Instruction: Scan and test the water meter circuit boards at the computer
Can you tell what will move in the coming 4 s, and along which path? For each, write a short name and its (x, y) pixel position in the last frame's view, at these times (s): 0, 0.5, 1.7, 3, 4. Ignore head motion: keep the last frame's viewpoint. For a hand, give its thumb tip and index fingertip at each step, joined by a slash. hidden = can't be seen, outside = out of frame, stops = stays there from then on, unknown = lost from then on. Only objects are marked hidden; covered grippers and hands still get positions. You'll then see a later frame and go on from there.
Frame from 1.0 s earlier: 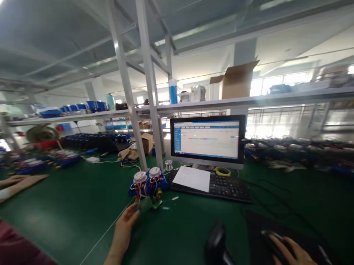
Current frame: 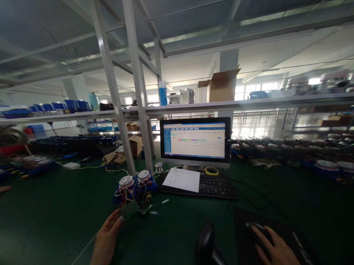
green wired circuit board: (129, 210) (130, 210) (129, 210) (127, 208) (115, 211)
black handheld barcode scanner: (207, 244) (207, 244) (207, 244) (193, 237) (135, 205)
black computer mouse: (258, 235) (258, 235) (258, 235) (249, 237) (249, 237)
left hand: (119, 219)/(117, 211) (121, 219)/(119, 211) (121, 219)/(118, 211) (118, 215)/(116, 210) (110, 220)/(112, 214)
right hand: (261, 245)/(252, 227) (260, 245)/(252, 227) (260, 244)/(253, 227) (204, 264)/(197, 239) (132, 224)/(136, 222)

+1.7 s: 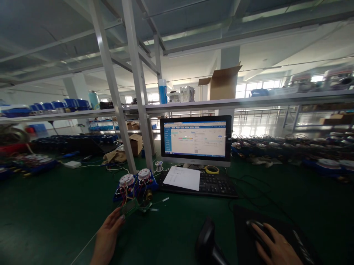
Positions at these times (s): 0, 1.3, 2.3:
green wired circuit board: (130, 208) (127, 206) (115, 209)
black handheld barcode scanner: (208, 242) (196, 234) (138, 202)
black computer mouse: (258, 233) (249, 235) (249, 235)
left hand: (121, 217)/(119, 209) (119, 213)/(117, 208) (111, 217)/(112, 211)
right hand: (260, 242)/(253, 224) (204, 261)/(197, 237) (133, 222)/(137, 220)

